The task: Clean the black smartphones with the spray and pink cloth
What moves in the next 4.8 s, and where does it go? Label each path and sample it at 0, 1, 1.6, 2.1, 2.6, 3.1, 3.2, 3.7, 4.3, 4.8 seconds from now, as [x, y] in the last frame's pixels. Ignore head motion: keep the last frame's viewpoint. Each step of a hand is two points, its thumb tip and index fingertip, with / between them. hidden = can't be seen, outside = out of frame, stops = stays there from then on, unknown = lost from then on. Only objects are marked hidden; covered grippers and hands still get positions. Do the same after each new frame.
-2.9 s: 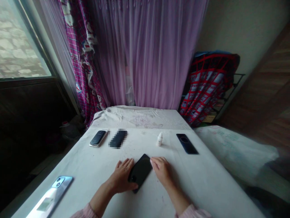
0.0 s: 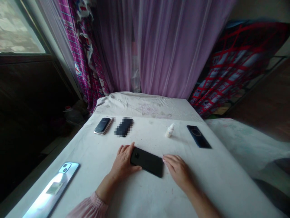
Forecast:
black smartphone: [147, 162] [147, 158] [151, 154] [152, 157] [152, 158] [150, 159] [151, 158] [151, 158] [151, 160] [152, 158]
pink cloth: [164, 160] [148, 154] [145, 159] [154, 172] [156, 172] [153, 157] [153, 159] [151, 159] [151, 146] [158, 145]
left hand: [142, 169]/[136, 143] [141, 175]/[135, 157] [140, 170]/[138, 159] [136, 167]/[144, 160] [138, 167]/[144, 160] [139, 168]/[143, 160] [141, 170]/[143, 160] [142, 171]/[144, 160] [145, 171]/[146, 161] [148, 173]/[150, 160]
right hand: [165, 160]/[160, 157] [150, 166]/[145, 154] [144, 169]/[139, 158] [154, 182]/[147, 169] [157, 182]/[149, 170] [152, 161]/[147, 154] [154, 166]/[148, 157] [152, 164]/[146, 157] [151, 149]/[147, 144] [159, 145]/[156, 140]

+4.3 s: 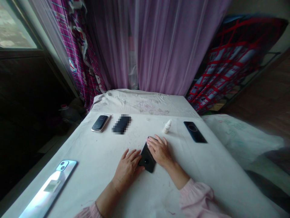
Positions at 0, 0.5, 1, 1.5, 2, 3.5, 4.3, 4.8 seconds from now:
pink cloth: [149, 142] [155, 141] [154, 140] [160, 143] [146, 137] [168, 145] [143, 149] [155, 148]
left hand: [143, 167]/[144, 157] [146, 169]/[148, 156] [147, 169]/[148, 156] [148, 169]/[149, 157] [146, 167]/[149, 156] [139, 156]/[140, 147] [135, 156]/[134, 149] [134, 158]/[136, 153]
right hand: [149, 145]/[145, 141] [157, 141]/[154, 137] [153, 138]/[151, 136] [161, 145]/[159, 139] [147, 140]/[142, 137] [171, 147]/[166, 141] [146, 152]/[140, 147] [158, 150]/[152, 147]

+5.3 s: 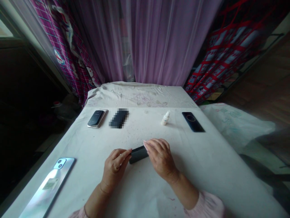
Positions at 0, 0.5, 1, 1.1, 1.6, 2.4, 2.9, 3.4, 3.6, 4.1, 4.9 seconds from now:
black smartphone: [142, 153] [142, 153] [141, 154] [142, 154] [145, 149] [147, 146] [146, 145] stops
pink cloth: [146, 145] [152, 146] [143, 149] [152, 146] [149, 144] [163, 151] [160, 138] [155, 137] [147, 142] [149, 142] [154, 140]
left hand: [128, 155]/[132, 150] [129, 155]/[132, 152] [130, 156]/[132, 153] [130, 157]/[133, 153] [135, 148]/[137, 145] [132, 147]/[133, 144] [137, 148]/[136, 146] [140, 156]/[136, 144] [138, 156]/[136, 141] [137, 155]/[136, 141] [136, 153]/[135, 138]
right hand: [149, 150]/[143, 143] [154, 145]/[149, 140] [145, 150]/[140, 145] [155, 146]/[149, 141] [151, 145]/[146, 140] [165, 145]/[161, 144] [162, 132]/[160, 134] [156, 139]/[151, 134] [150, 147]/[144, 141] [149, 148]/[143, 142] [157, 143]/[151, 138]

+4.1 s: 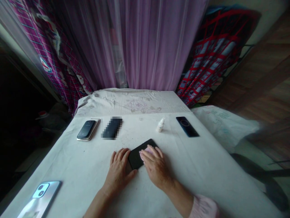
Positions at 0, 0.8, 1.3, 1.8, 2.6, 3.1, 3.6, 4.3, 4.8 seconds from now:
black smartphone: [141, 154] [142, 153] [143, 153] [142, 154] [140, 161] [140, 159] [140, 156] [137, 155] [137, 157]
pink cloth: [146, 152] [151, 149] [158, 152] [151, 147] [144, 151] [147, 156] [150, 140] [138, 143] [140, 144]
left hand: [133, 168]/[131, 151] [133, 165]/[131, 149] [135, 165]/[131, 148] [129, 162]/[131, 146] [147, 177]/[134, 154] [145, 177]/[132, 151] [140, 175]/[134, 146] [135, 169]/[130, 152] [134, 170]/[131, 152]
right hand: [145, 160]/[139, 153] [154, 153]/[147, 148] [161, 155]/[154, 150] [155, 148]/[148, 146] [146, 157]/[140, 153] [151, 163]/[144, 155] [152, 138]/[147, 138] [138, 153]/[133, 148] [137, 150]/[133, 148]

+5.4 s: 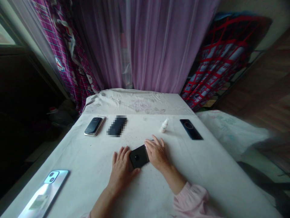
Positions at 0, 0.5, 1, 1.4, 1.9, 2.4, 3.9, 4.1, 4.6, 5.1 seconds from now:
black smartphone: [142, 154] [143, 154] [144, 152] [144, 151] [143, 153] [144, 153] [147, 154] [146, 155] [148, 156] [149, 156]
pink cloth: [148, 142] [155, 142] [162, 146] [150, 142] [142, 148] hidden [161, 146] [162, 147] [163, 150] [164, 153]
left hand: [136, 167]/[131, 151] [136, 167]/[132, 151] [136, 165]/[130, 146] [133, 159]/[129, 145] [131, 157]/[130, 154] [132, 157]/[131, 155] [131, 159]/[131, 155] [131, 159]/[132, 157] [133, 161]/[134, 160] [133, 162]/[135, 160]
right hand: [147, 147]/[142, 144] [157, 146]/[152, 142] [166, 143]/[161, 138] [154, 146]/[146, 141] [146, 153]/[139, 147] [141, 154]/[135, 148] [164, 149]/[159, 143] [154, 153]/[148, 148] [165, 153]/[159, 147] [144, 161]/[139, 156]

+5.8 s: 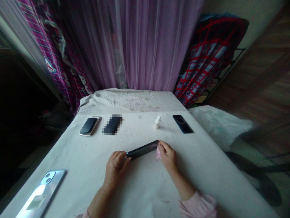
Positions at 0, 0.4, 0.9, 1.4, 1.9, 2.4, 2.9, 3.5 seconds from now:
black smartphone: [143, 150] [136, 146] [141, 145] [137, 146] [134, 151] [135, 149] [146, 142] [150, 149]
pink cloth: [159, 152] [157, 148] [156, 141] [144, 135] [149, 134] [153, 132] [158, 131] [162, 140]
left hand: [129, 157]/[128, 156] [127, 148]/[127, 147] [139, 142]/[138, 139] [129, 145]/[130, 142] [129, 146]/[131, 144] [130, 146]/[131, 144] [137, 148]/[139, 146] [142, 151]/[142, 150]
right hand: [161, 144]/[157, 140] [159, 142]/[156, 137] [159, 136]/[155, 131] [147, 137]/[140, 132] [135, 144]/[128, 141] [140, 140]/[132, 137] [160, 134]/[155, 130] [164, 140]/[160, 138]

